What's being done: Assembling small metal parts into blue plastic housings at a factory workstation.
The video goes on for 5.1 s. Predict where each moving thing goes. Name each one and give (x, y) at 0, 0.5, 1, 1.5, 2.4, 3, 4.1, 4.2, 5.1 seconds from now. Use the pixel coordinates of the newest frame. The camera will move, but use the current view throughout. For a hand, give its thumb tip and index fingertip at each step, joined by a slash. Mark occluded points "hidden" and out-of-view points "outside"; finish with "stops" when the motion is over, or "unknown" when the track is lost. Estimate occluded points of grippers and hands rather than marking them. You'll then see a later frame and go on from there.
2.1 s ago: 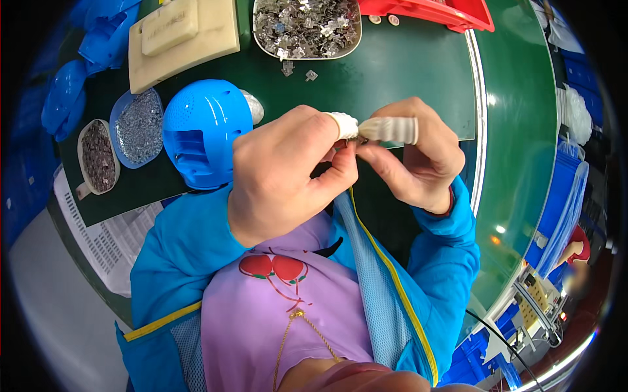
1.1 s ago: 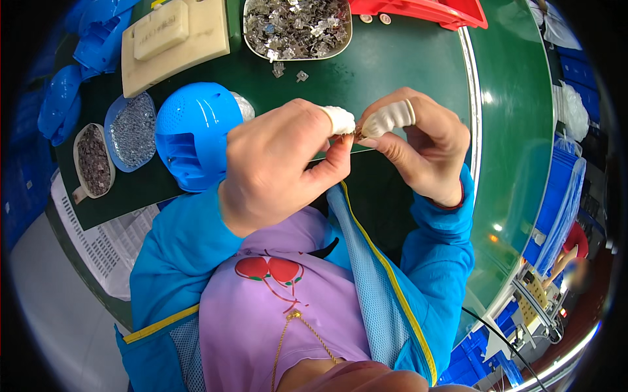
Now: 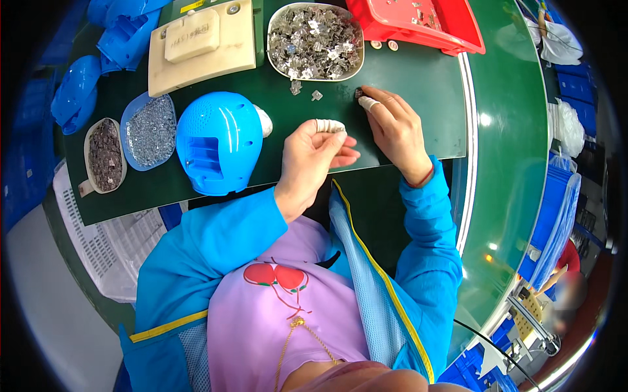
small metal contact plates: (359, 94) (334, 109) hidden hidden hidden hidden hidden hidden hidden
bunch of metal contact plates: hidden hidden hidden hidden hidden (344, 59) (360, 98) (359, 102) (359, 106)
left hand: (342, 132)/(345, 127) (328, 129)/(300, 95) (332, 134)/(305, 91) (327, 143)/(306, 104) (332, 144)/(313, 102) (333, 122)/(307, 84) (341, 171)/(345, 138) (337, 181)/(347, 150) (190, 169)/(180, 139)
right hand: (370, 108)/(366, 98) (333, 65)/(323, 49) (329, 103)/(316, 90) (321, 104)/(324, 96) (334, 65)/(334, 36) (339, 60)/(339, 48) (375, 118)/(375, 106) (371, 116)/(371, 105) (242, 176)/(295, 116)

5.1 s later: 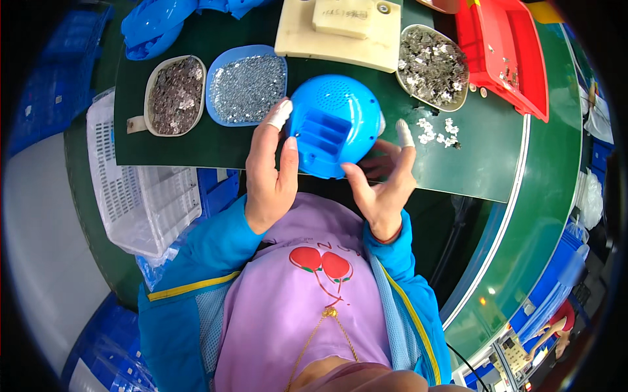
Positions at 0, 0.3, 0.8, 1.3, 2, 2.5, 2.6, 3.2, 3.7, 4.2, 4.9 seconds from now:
blue plastic housing: (333, 125) (349, 132) (333, 125) (349, 130) (340, 134) (305, 124) (238, 106) outside outside stops
blue plastic housing: hidden hidden hidden hidden hidden hidden outside outside outside (294, 109) (341, 150)
small metal contact plate: hidden hidden (423, 137) (399, 152) (390, 151) hidden hidden hidden hidden hidden hidden
left hand: (287, 139)/(286, 105) (314, 147)/(282, 97) (304, 141)/(288, 95) (353, 161)/(305, 94) (357, 176)/(304, 100) (307, 141)/(285, 87) (242, 102)/(246, 59) outside outside (283, 169)/(257, 96) (272, 54)/(270, 43)
right hand: (337, 163)/(401, 125) (360, 154)/(410, 126) (422, 144)/(431, 140) (395, 157)/(410, 154) (389, 154)/(400, 147) (444, 201)/(470, 146) (353, 168)/(385, 127) (360, 136)/(365, 113) (354, 138)/(365, 106) (326, 123)/(326, 92) (372, 156)/(374, 123)

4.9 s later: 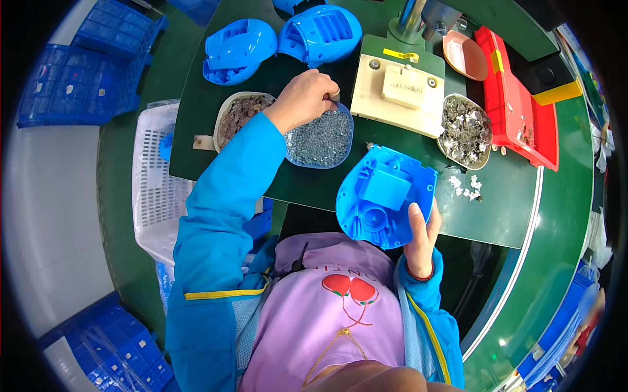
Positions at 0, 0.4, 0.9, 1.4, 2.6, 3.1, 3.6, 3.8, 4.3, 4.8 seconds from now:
blue plastic housing: (387, 198) (382, 198) (369, 188) (365, 190) (404, 87) (408, 87) (408, 87) (408, 87) (408, 87) (422, 181)
left hand: (334, 108)/(333, 98) (330, 109)/(330, 100) (358, 162)/(363, 155) (366, 161)/(365, 146) (378, 42)/(380, 60) outside outside outside (322, 33)/(338, 37) (382, 209)/(412, 181)
right hand: (413, 204)/(414, 178) (408, 203)/(411, 176) (389, 196)/(396, 168) (380, 203)/(396, 177) (452, 76)/(442, 95) (567, 110)/(575, 85) (549, 86)/(568, 89) (544, 84)/(570, 91) (502, 106)/(497, 92) (475, 174)/(457, 148)

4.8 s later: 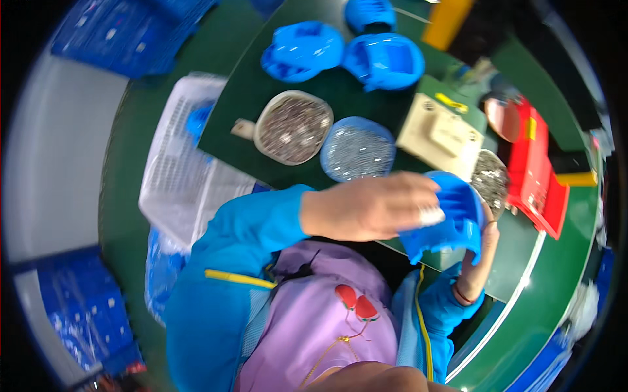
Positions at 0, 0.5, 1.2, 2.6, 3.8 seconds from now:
blue plastic housing: (444, 218) (427, 206) (406, 203) (424, 206) (416, 204)
left hand: (405, 234)/(439, 216) (315, 124)/(309, 106) (294, 120)/(295, 115) (390, 217)/(393, 159) (394, 219)/(385, 168)
right hand: (488, 221)/(476, 195) (462, 218)/(469, 200) (440, 208)/(446, 184) (415, 225)/(460, 211) (453, 237)/(459, 237)

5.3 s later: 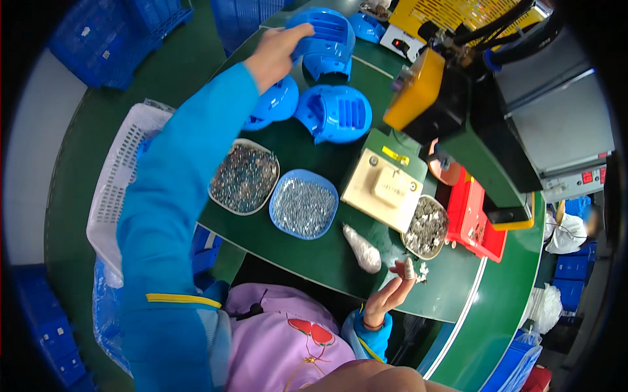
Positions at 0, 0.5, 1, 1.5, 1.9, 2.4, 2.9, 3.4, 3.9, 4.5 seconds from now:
blue plastic housing: (322, 33) (347, 55) (368, 32) (360, 41) hidden hidden hidden hidden hidden hidden
blue plastic housing: (334, 113) (334, 113) (334, 113) (339, 114) (327, 111) (349, 274) (344, 275) (340, 263) (342, 264) (345, 265)
left hand: (312, 29)/(313, 33) (339, 75)/(352, 29) (364, 67)/(363, 45) (354, 112)/(357, 82) (311, 82)/(315, 78) (317, 173)/(329, 162) (314, 178)/(316, 170) (339, 233)/(345, 230) (346, 238)/(348, 232) (351, 242)/(358, 224)
right hand: (400, 278)/(408, 260) (401, 269)/(401, 256) (394, 266)/(394, 253) (392, 260)/(392, 250) (380, 264)/(409, 257) (372, 282)/(374, 258) (372, 279)/(364, 257) (367, 270)/(363, 249) (359, 274)/(360, 253) (364, 276)/(365, 259)

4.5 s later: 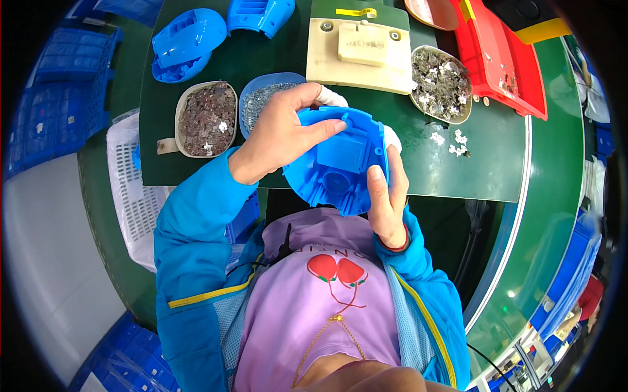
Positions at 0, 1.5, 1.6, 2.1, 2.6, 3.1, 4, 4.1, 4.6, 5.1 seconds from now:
blue plastic housing: (336, 161) (370, 40) (370, 40) (370, 40) (368, 44) (386, 135) (363, 129) (366, 131) (386, 128) (399, 121)
small metal contact plate: hidden hidden hidden hidden hidden hidden (214, 116) (216, 114) (338, 151) (355, 142)
left hand: (341, 130)/(343, 105) outside outside unknown
right hand: (373, 166)/(370, 144) (539, 35)/(552, 30) (536, 33)/(551, 30) (538, 37)/(552, 34) (422, 43)/(420, 57) (424, 120)/(424, 92) (398, 126)/(411, 92) (398, 129)/(415, 94) (407, 138)/(449, 103) (408, 136)/(463, 110)

